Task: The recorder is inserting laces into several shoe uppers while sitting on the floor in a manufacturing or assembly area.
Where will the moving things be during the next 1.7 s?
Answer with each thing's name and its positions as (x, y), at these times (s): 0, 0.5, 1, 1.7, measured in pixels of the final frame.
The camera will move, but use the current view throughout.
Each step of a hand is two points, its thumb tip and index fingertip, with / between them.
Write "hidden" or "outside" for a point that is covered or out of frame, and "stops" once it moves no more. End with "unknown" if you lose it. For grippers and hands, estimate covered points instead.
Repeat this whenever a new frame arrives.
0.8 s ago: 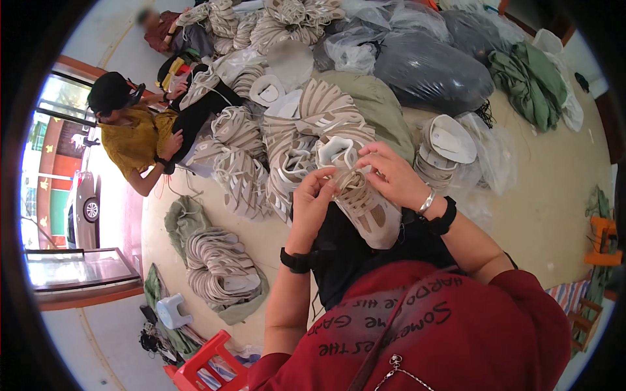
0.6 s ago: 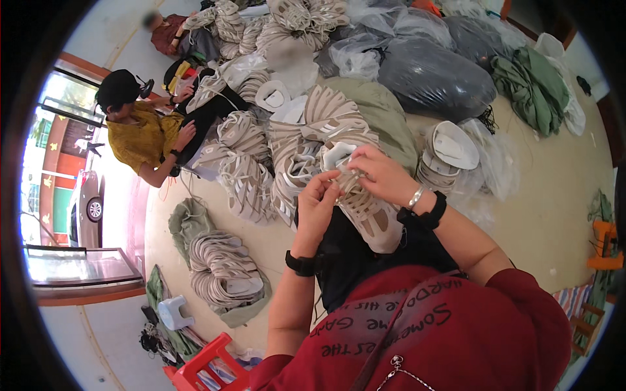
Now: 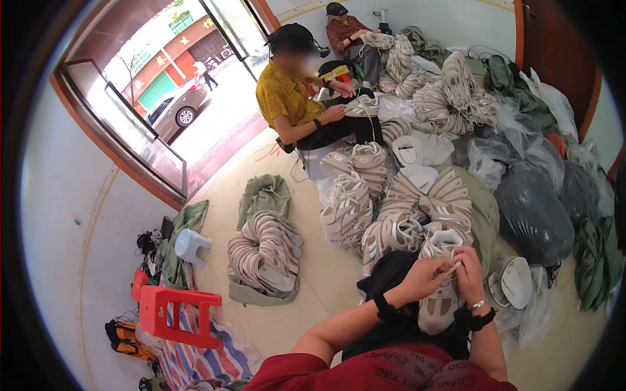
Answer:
beige and white laced shoe upper: (440, 282) (445, 279) (465, 275) (465, 275)
left hand: (446, 274)/(451, 264) (429, 270)/(436, 258) (455, 319)/(465, 316) (446, 331)/(454, 324)
right hand: (459, 266)/(458, 262) (468, 272)/(470, 263) (433, 310)/(431, 302) (411, 330)/(414, 315)

